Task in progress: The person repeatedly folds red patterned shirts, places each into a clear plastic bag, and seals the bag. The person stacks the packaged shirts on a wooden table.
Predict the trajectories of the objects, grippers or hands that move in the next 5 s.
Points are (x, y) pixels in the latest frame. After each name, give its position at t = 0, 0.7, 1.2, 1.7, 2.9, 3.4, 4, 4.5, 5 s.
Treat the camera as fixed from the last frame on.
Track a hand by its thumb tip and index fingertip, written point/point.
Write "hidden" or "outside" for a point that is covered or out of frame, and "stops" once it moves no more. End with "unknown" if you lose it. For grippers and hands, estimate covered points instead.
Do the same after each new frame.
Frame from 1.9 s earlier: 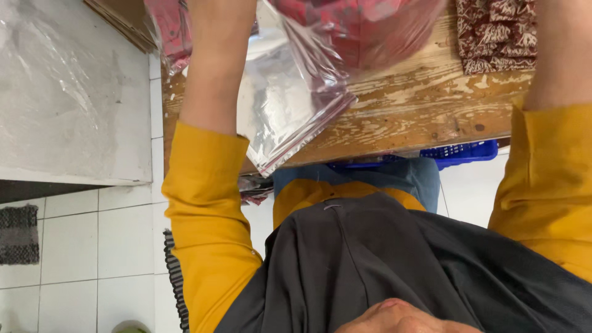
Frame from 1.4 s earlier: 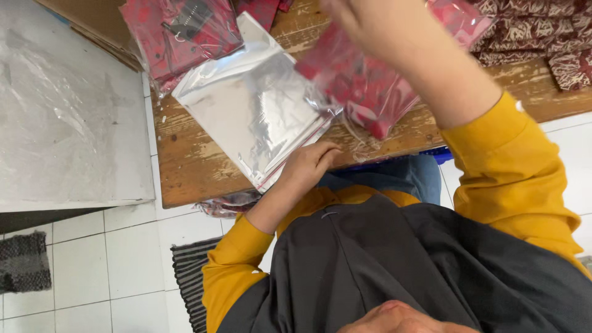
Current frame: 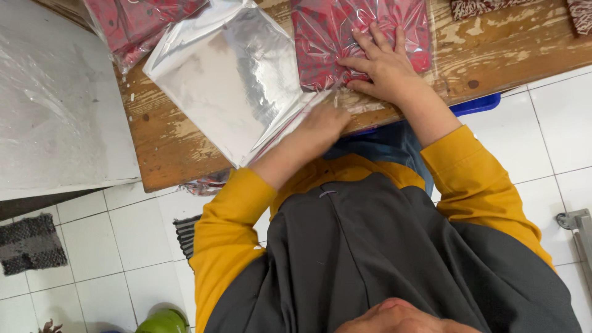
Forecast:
red patterned shirt in clear bag: (361, 39) (361, 37) (343, 40) (354, 53) outside (120, 17) stops
red patterned shirt: hidden hidden hidden hidden hidden hidden outside (342, 53) (344, 49)
left hand: (340, 133)/(348, 128) (349, 153)/(354, 150) (292, 134)/(296, 123) (297, 119)/(293, 111) (83, 56)/(70, 73) unknown
right hand: (351, 87)/(341, 62) (350, 85)/(340, 60) (403, 118)/(400, 106) (425, 92)/(433, 86) (314, 59)/(310, 54) (306, 54)/(303, 51) (354, 11)/(333, 9) (400, 65)/(415, 35) (399, 41)/(411, 45)

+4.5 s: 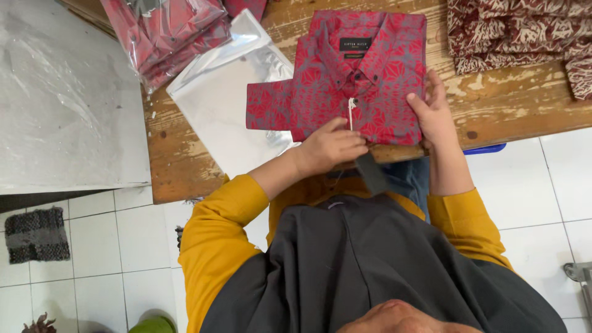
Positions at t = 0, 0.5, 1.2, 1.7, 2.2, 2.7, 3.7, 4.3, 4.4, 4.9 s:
red patterned shirt: (359, 79) (360, 76) (359, 77) (366, 73) (370, 76) (284, 98) (249, 151) (349, 132) (362, 135) (326, 93)
clear plastic bag: hidden hidden hidden hidden hidden (236, 115) (260, 88) (296, 43) (293, 49) (298, 39)
left hand: (354, 147)/(368, 135) (302, 81)/(293, 59) (258, 103)/(248, 102) (315, 97)/(299, 80) (349, 105)/(338, 78) (279, 127)/(277, 122) (235, 215)/(233, 200) (298, 188)/(305, 173) (308, 185)/(316, 171) (301, 152)/(300, 135)
right hand: (411, 95)/(426, 70) (412, 74)/(422, 79) (386, 104)/(400, 89) (406, 125)/(427, 126) (393, 119)/(401, 109) (327, 137)/(324, 132) (285, 85)/(287, 82) (315, 40)/(315, 34) (325, 39)/(324, 36) (398, 72)/(407, 59)

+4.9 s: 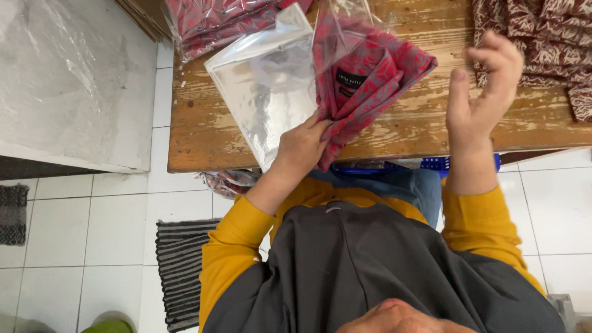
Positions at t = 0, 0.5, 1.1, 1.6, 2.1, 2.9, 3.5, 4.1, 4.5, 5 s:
red patterned shirt: (363, 83) (340, 73) (363, 84) (364, 83) (365, 159) (403, 40) (420, 71) (400, 59) (397, 61) (396, 65)
clear plastic bag: (347, 28) (352, 16) (383, 41) (378, 38) (368, 140) (400, 57) (420, 71) (399, 62) (396, 64) (395, 68)
left hand: (329, 138)/(331, 121) (329, 106)/(320, 106) (325, 91)/(320, 74) (318, 69)/(310, 55) (308, 172)/(306, 170) outside/(275, 6) (323, 136)/(324, 135) (367, 133)/(369, 128) (367, 126)/(374, 117) (363, 167)/(370, 168)
right hand: (446, 65)/(458, 52) (415, 1)/outside (412, 94)/(411, 83) (413, 96)/(420, 81) (426, 184)/(424, 168) (572, 16)/(561, 11) (372, 29)/outside (384, 110)/(380, 81) (389, 108)/(387, 74) (389, 109)/(387, 75)

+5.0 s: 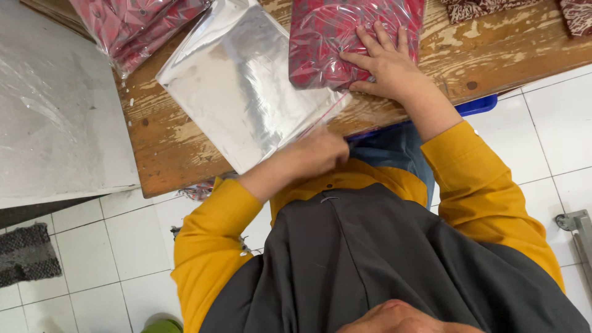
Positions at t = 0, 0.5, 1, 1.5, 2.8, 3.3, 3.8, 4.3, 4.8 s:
red patterned shirt: (356, 35) (355, 36) (348, 48) outside (111, 9) stops
clear plastic bag: (356, 39) (355, 40) (348, 48) outside (111, 9) stops
red patterned shirt: hidden hidden hidden hidden hidden (315, 59) (319, 45) stops
left hand: (337, 162)/(344, 162) (285, 120)/(288, 116) (282, 116)/(282, 102) (98, 22)/(103, 18) unknown
right hand: (353, 92)/(342, 56) (408, 124)/(406, 114) (405, 94)/(422, 75) (318, 77)/(313, 62) (322, 35)/(320, 29) (415, 44)/(384, 40) (376, 65)/(387, 58) (381, 58)/(390, 58) (371, 76)/(395, 62)

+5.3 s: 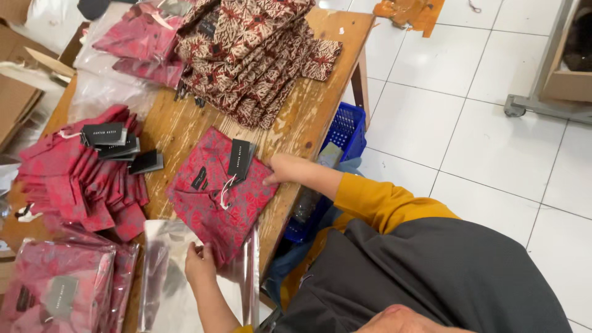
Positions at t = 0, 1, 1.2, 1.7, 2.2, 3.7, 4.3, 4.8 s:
red patterned shirt: (222, 192) (176, 241) outside outside (229, 273) (177, 247) (188, 237) (211, 250)
clear plastic bag: hidden (174, 317) (198, 281) (171, 278) (148, 262) (145, 237) (153, 223) (171, 217)
left hand: (207, 240)/(192, 238) (204, 272)/(199, 275) outside outside outside (203, 272)/(202, 277) (208, 261)/(209, 264) (212, 254)/(202, 258)
right hand: (265, 183)/(268, 168) (240, 259)/(233, 257) (245, 275)/(238, 271) (191, 265)/(193, 259) (162, 249)/(164, 245) (189, 229)/(183, 232) (190, 246)/(184, 246) (213, 217)/(203, 214)

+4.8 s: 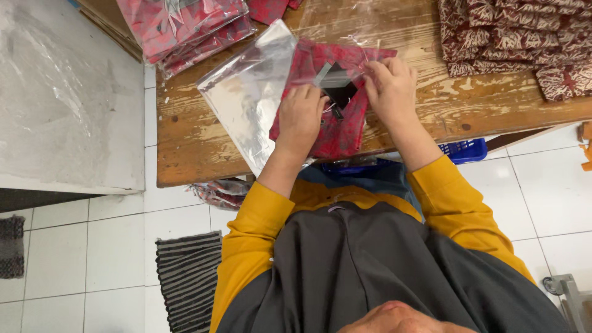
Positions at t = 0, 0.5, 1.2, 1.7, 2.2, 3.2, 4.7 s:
red patterned shirt: (333, 97) (325, 101) (354, 152) (362, 138) (388, 80) (402, 97) (371, 57)
clear plastic bag: (347, 39) (343, 48) (351, 99) (350, 83) (381, 21) (402, 97) (372, 61)
left hand: (329, 101)/(318, 95) (343, 124)/(346, 117) (296, 158)/(296, 155) (278, 107)/(277, 105) (252, 15)/(251, 10) (309, 140)/(307, 130) (339, 137)/(343, 133)
right hand: (366, 78)/(366, 66) (367, 100)/(370, 84) (406, 148)/(414, 146) (421, 96)/(422, 97) (494, 15)/(491, 24) (340, 97)/(348, 67) (361, 115)/(355, 91)

